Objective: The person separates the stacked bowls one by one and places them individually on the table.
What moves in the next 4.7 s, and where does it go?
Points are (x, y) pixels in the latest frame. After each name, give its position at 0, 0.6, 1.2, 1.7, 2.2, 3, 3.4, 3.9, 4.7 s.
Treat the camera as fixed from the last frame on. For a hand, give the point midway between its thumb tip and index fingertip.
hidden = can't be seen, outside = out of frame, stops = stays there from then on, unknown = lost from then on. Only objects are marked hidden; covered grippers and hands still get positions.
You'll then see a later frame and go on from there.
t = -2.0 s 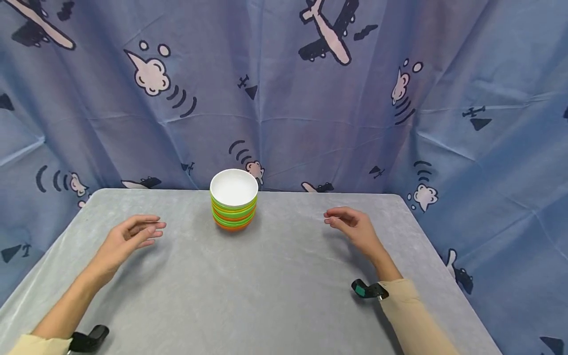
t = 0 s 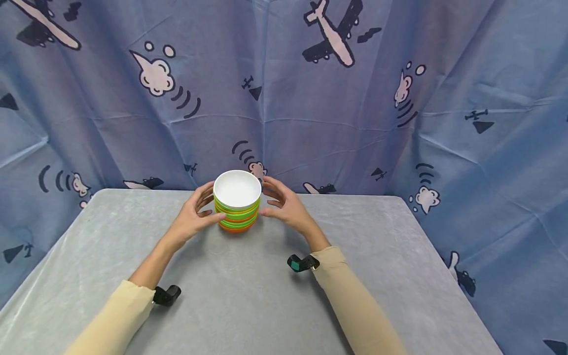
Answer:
white bowl: (237, 189) (237, 190) (238, 189) (246, 178) (286, 173) (287, 195) (284, 197) stops
right hand: (271, 194) (261, 189) (255, 189) (265, 178) (301, 175) (303, 195) (300, 198) (300, 200) (313, 190)

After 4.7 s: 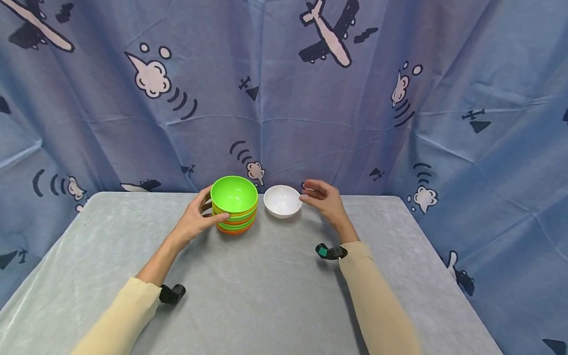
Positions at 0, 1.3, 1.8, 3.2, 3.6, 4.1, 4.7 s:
green bowl: (234, 195) (234, 195) (234, 196) (236, 188) (253, 177) (284, 174) (314, 185)
right hand: (312, 191) (271, 192) (258, 193) (255, 186) (269, 176) (299, 173) (329, 185)

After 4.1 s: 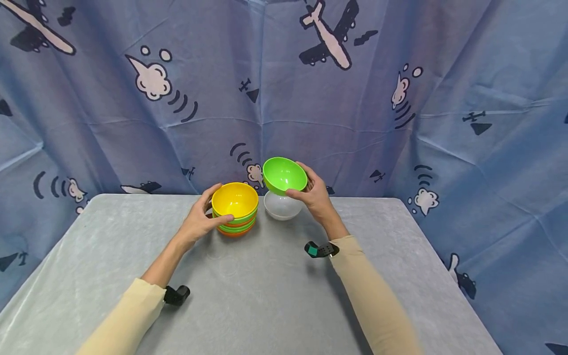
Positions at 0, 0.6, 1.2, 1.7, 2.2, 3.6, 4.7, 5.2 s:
green bowl: (284, 177) (315, 188) (328, 200) (324, 203) stops
right hand: (300, 175) (329, 187) (343, 199) (339, 202) (338, 203) (335, 189) (273, 200) (259, 199)

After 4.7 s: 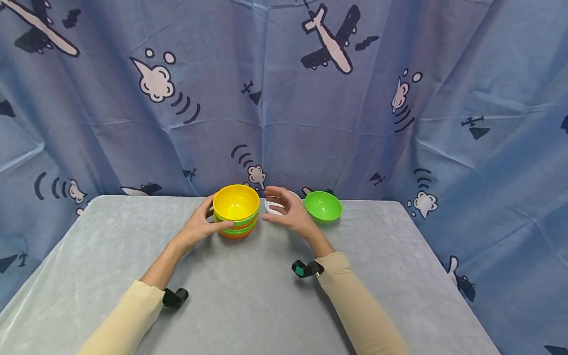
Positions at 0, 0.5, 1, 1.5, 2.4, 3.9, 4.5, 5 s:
yellow bowl: (236, 203) (236, 202) (236, 202) (235, 202) (245, 189) (322, 192) (357, 198) (364, 200)
right hand: (274, 201) (260, 200) (254, 201) (254, 200) (265, 187) (338, 192) (373, 197) (380, 200)

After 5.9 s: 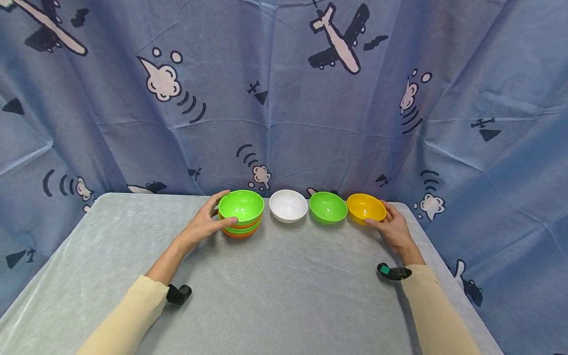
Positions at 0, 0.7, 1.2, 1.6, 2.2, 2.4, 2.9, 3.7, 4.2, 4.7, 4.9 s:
right hand: (382, 208) (389, 207) (392, 197) (377, 199) (343, 198) (330, 197) (299, 198) (269, 202) (260, 205) stops

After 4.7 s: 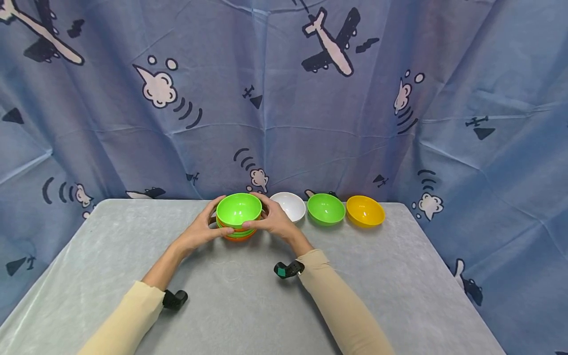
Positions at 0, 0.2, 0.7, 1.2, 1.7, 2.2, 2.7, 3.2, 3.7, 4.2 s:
green bowl: (239, 210) (239, 210) (240, 208) (248, 197) (270, 194) (294, 193) (324, 195) (354, 200) (385, 203) (411, 207)
right hand: (256, 208) (256, 208) (255, 205) (267, 195) (287, 193) (310, 192) (342, 194) (370, 199) (401, 202) (427, 206)

